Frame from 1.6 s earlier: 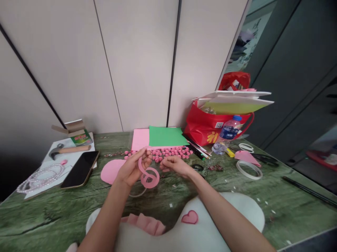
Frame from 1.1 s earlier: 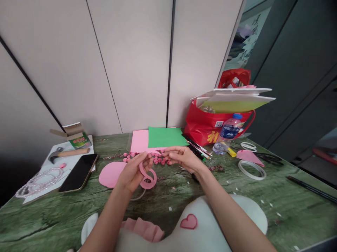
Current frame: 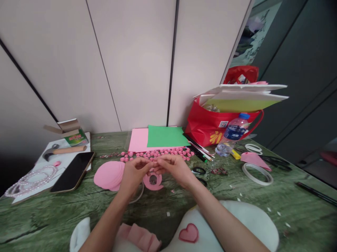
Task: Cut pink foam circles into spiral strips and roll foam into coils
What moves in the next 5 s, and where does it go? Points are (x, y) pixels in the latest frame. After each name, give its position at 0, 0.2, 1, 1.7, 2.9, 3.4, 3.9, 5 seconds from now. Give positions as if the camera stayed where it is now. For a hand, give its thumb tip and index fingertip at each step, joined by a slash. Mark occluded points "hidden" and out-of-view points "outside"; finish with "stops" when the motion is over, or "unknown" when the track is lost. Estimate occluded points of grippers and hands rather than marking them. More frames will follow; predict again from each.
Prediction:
left hand: (156, 163)/(154, 165) (155, 162)/(153, 163) (155, 162)/(153, 163) (155, 162)/(154, 163) (157, 164)/(157, 166) (160, 170)/(161, 176) (156, 165)/(157, 172) (156, 166)/(155, 160)
right hand: (158, 161)/(155, 162) (161, 161)/(156, 162) (157, 161)/(153, 161) (155, 162)/(155, 162) (155, 168)/(160, 155) (155, 173)/(157, 160) (154, 166)/(158, 163) (158, 162)/(154, 159)

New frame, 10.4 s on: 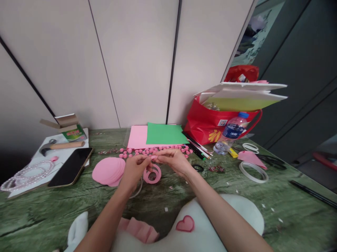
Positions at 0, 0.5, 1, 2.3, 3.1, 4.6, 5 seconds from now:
pink foam spiral strip: (152, 172) (153, 173) (155, 169) (157, 177) (158, 179) (156, 171) (157, 173)

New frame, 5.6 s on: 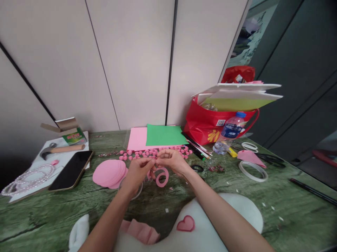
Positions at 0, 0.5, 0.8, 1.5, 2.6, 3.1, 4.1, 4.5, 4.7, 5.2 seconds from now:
pink foam spiral strip: (160, 175) (160, 185) (160, 188) (155, 181) (156, 171) (155, 169) (156, 167) (154, 167) stops
left hand: (157, 161)/(157, 168) (159, 163)/(159, 176) (160, 165)/(158, 176) (157, 162)/(154, 163) (158, 161)/(156, 165) (154, 160)/(155, 163) (154, 161)/(155, 160) (154, 160)/(154, 159) (153, 160)/(152, 158) (156, 161)/(156, 159)
right hand: (157, 162)/(158, 156) (154, 175)/(154, 163) (153, 178)/(152, 165) (153, 168)/(151, 159) (157, 159)/(157, 156) (159, 157)/(157, 153) (159, 158)/(159, 154) (159, 156)/(157, 154) (159, 156)/(156, 152) (158, 158)/(159, 155)

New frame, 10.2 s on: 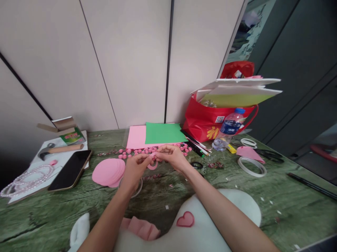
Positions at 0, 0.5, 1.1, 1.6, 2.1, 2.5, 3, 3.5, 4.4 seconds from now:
left hand: (155, 157)/(155, 160) (153, 156)/(151, 151) (154, 155)/(153, 151) (158, 160)/(155, 155) (159, 161)/(158, 156) (157, 160)/(156, 154) (159, 160)/(157, 154) (157, 157)/(160, 156) (148, 153)/(147, 150)

